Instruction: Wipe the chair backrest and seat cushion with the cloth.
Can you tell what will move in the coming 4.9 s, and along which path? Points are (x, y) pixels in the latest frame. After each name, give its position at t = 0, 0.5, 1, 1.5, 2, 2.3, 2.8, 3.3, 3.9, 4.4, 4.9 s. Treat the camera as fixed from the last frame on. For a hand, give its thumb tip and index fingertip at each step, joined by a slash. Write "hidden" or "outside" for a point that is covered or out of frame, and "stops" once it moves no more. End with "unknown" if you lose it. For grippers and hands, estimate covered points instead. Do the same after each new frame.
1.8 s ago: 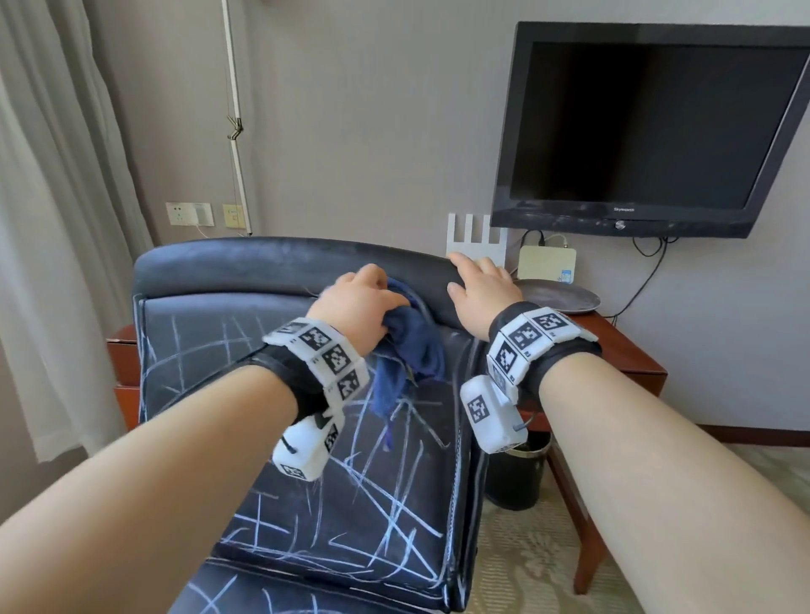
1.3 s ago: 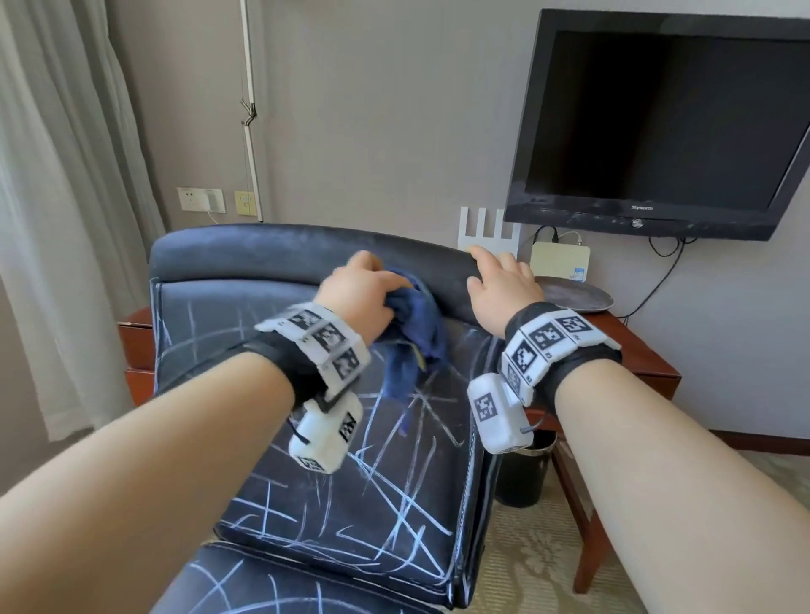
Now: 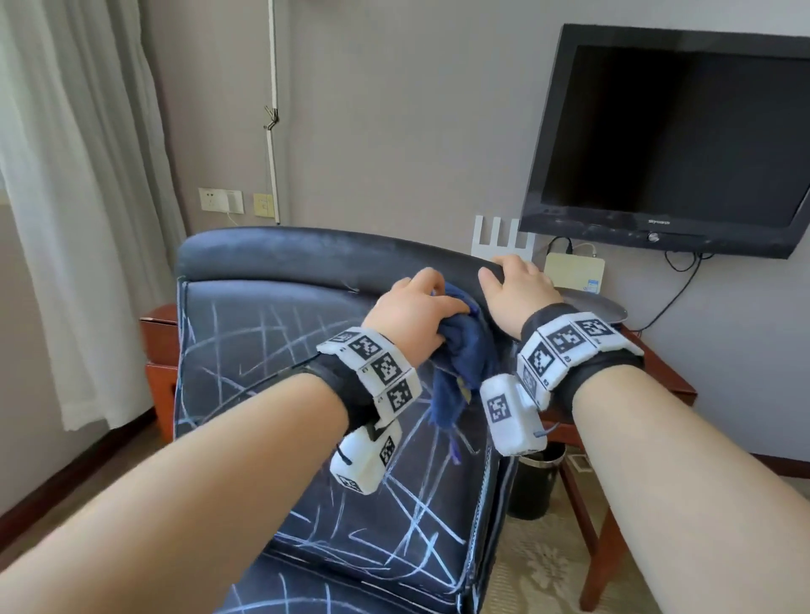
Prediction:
blue cloth: (462, 348) (461, 349) (457, 350) (453, 348) (397, 329) (405, 326) (337, 314) (339, 315) (349, 320) (382, 329) (321, 316)
black leather swivel chair: (348, 415) (346, 408) (348, 410) (346, 408) (349, 406) (350, 404) (349, 403) (360, 398) (357, 397) (367, 399) (359, 389)
left hand: (441, 325)/(469, 300) (433, 335)/(456, 316) (480, 399)/(468, 312) (447, 337)/(444, 306) (404, 301)/(382, 277) (404, 295)/(384, 271) (329, 282)/(315, 264) (347, 295)/(322, 262) (341, 306)/(343, 295) (376, 310)/(378, 303) (313, 301)/(317, 293)
right hand: (485, 268)/(494, 257) (485, 275)/(499, 263) (481, 278)/(501, 262) (481, 280)/(501, 264) (470, 286)/(504, 263) (470, 287)/(506, 262) (463, 284)/(496, 261) (374, 253)/(401, 241) (391, 247)/(402, 236) (391, 248)/(405, 234) (357, 245)/(394, 242)

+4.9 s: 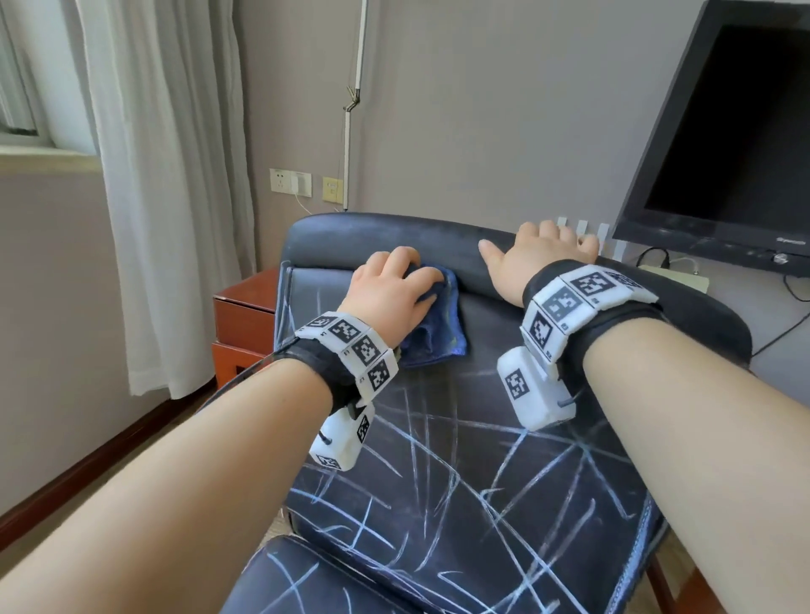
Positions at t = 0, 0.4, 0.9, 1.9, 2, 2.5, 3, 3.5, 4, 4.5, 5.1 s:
blue cloth: (433, 322) (320, 304) (139, 292) (142, 332) (141, 319) outside outside outside outside outside outside
black leather swivel chair: (468, 411) (425, 393) (387, 388) (340, 392) (309, 392) (115, 499) outside outside outside outside outside
left hand: (427, 304)/(428, 294) (317, 283)/(319, 273) (127, 265)/(125, 241) (142, 302)/(139, 274) (146, 289)/(143, 259) outside outside outside outside outside outside
right hand: (486, 243)/(522, 242) (428, 234)/(461, 223) (386, 235)/(429, 217) (337, 227)/(357, 196) (318, 225)/(329, 184) outside/(48, 263) outside outside outside outside outside

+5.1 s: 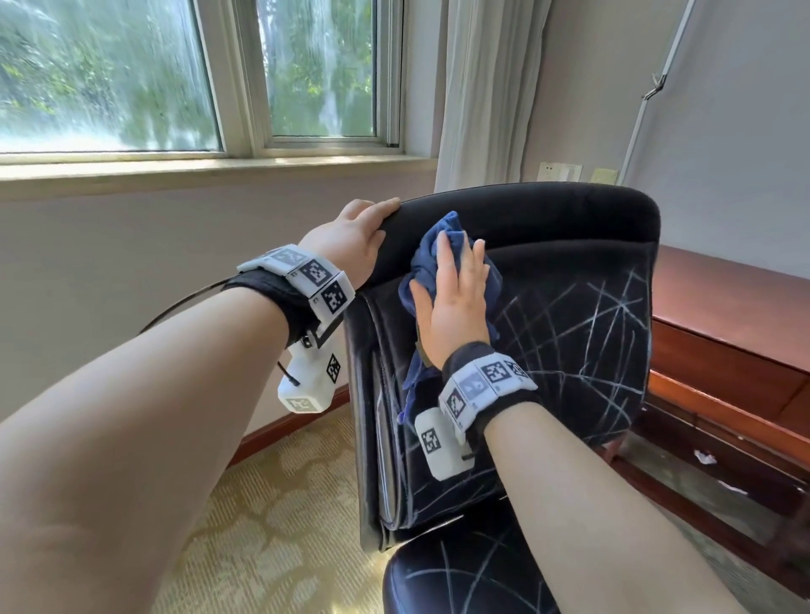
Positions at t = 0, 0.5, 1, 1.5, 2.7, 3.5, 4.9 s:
blue cloth: (448, 279) (457, 286) (492, 279) (494, 279) (528, 275) (606, 261) (583, 277)
black leather swivel chair: (513, 357) (510, 359) (514, 357) (516, 349) (520, 349) (540, 338) (523, 348)
left hand: (378, 225)/(392, 191) (389, 234)/(396, 187) (427, 247)/(446, 204) (430, 252)/(446, 203) (460, 257)/(465, 201) (506, 273)/(518, 207) (504, 271)/(513, 199)
right hand: (415, 280)/(441, 234) (426, 292)/(461, 244) (464, 285)/(496, 238) (460, 289)/(490, 241) (495, 277)/(530, 237) (578, 255)/(617, 228) (551, 279)/(586, 242)

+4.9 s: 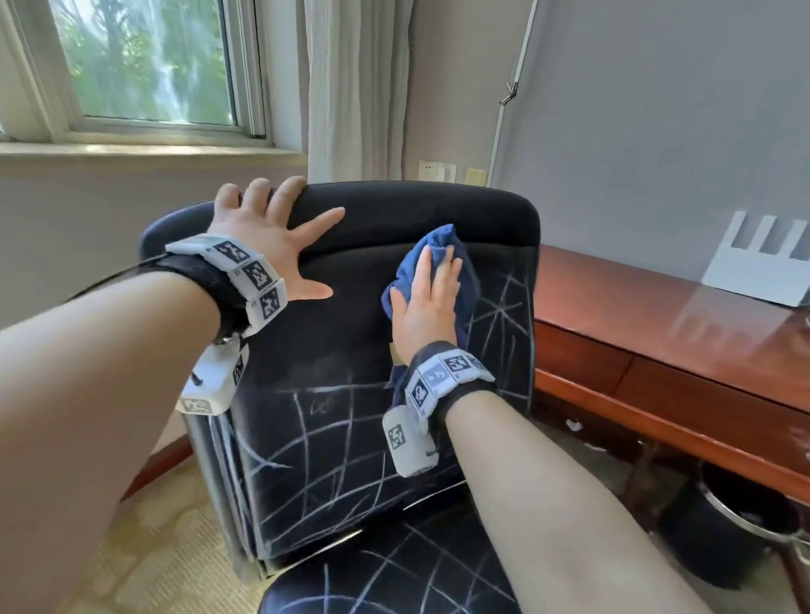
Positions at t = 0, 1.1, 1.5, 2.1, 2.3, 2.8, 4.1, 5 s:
blue cloth: (430, 284) (487, 282) (522, 319) (522, 325) (496, 293) (498, 324) (502, 314) (552, 374)
black leather swivel chair: (367, 370) (381, 353) (385, 354) (386, 354) (385, 351) (388, 349) (391, 352) (401, 344)
left hand: (338, 283)/(342, 199) (382, 299)/(412, 250) (388, 299)/(416, 250) (396, 324)/(429, 262) (395, 323)/(428, 260) (398, 322)/(431, 260) (404, 321)/(438, 260) (410, 320)/(446, 260)
right hand: (398, 288)/(430, 246) (457, 281)/(488, 246) (507, 311)/(540, 293) (501, 316)/(537, 295) (471, 287)/(504, 257) (471, 318)/(506, 290) (479, 308)/(514, 277) (552, 357)/(583, 349)

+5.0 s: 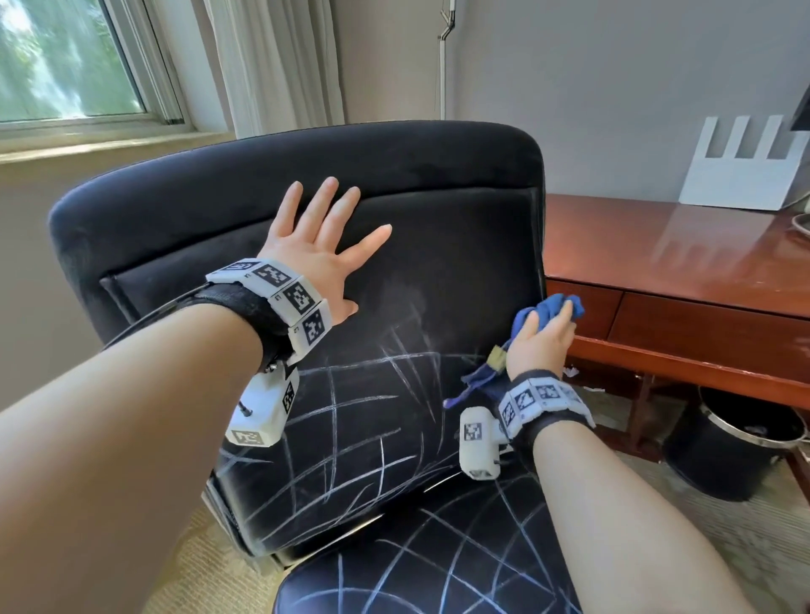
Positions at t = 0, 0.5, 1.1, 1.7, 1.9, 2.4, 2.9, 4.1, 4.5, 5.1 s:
blue cloth: (538, 329) (521, 278) (478, 305) (446, 314) (426, 317) (408, 322) (307, 351) (126, 521) (109, 485) (225, 410)
black leather swivel chair: (354, 329) (355, 331) (362, 323) (371, 316) (369, 318) (362, 331) (334, 356) (226, 433) (229, 430) (240, 418)
left hand: (360, 298)/(389, 218) (361, 298)/(390, 218) (362, 296)/(391, 217) (367, 296)/(396, 217) (363, 292)/(394, 216) (296, 291)/(330, 219) (188, 309)/(199, 209) (55, 391)/(59, 261) (56, 388)/(58, 264) (64, 382)/(68, 257)
right hand: (536, 311)/(568, 295) (505, 267)/(547, 238) (445, 302)/(489, 266) (399, 322)/(435, 279) (379, 339)/(401, 295) (366, 329)/(397, 276) (264, 357)/(295, 298) (42, 567)/(100, 450) (18, 523)/(91, 410) (184, 402)/(269, 350)

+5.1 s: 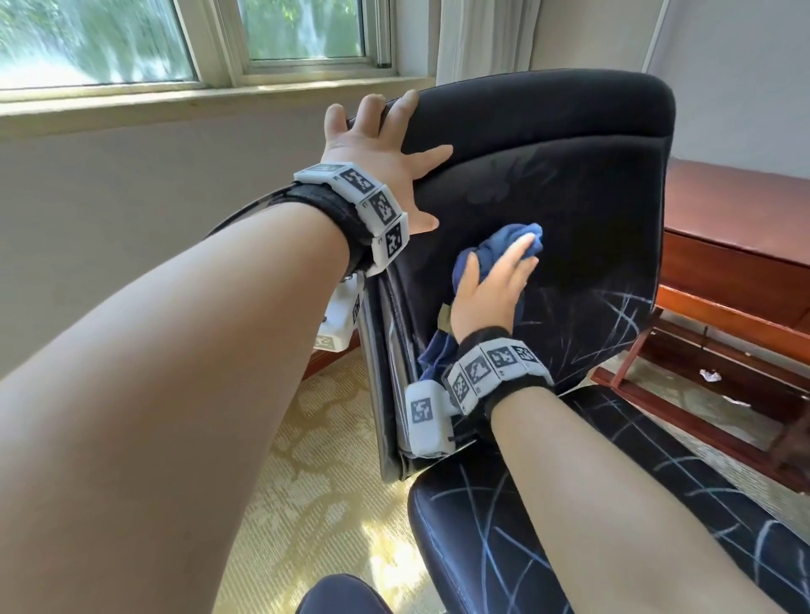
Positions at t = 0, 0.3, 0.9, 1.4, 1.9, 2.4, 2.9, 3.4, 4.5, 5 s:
blue cloth: (491, 268) (457, 311) (474, 298) (508, 301) (574, 295) (576, 301) (597, 285) (622, 275) (672, 256) (667, 293)
black leather swivel chair: (521, 266) (520, 265) (530, 259) (536, 259) (552, 250) (552, 248) (552, 248) (539, 251) (550, 246) (548, 246)
left hand: (438, 217)/(449, 143) (438, 215)/(449, 144) (443, 213)/(458, 144) (459, 228)/(495, 176) (474, 238)/(503, 180) (484, 247)/(504, 181) (495, 247)/(508, 179) (548, 269)/(575, 207) (556, 268)/(582, 200) (554, 267)/(580, 201)
right hand: (473, 254)/(527, 235) (426, 303)/(475, 264) (448, 288)/(490, 253) (480, 287)/(521, 258) (558, 279)/(607, 271) (559, 286)/(606, 272) (578, 274)/(625, 256) (604, 262)/(649, 242) (653, 245)/(701, 221) (647, 282)/(691, 268)

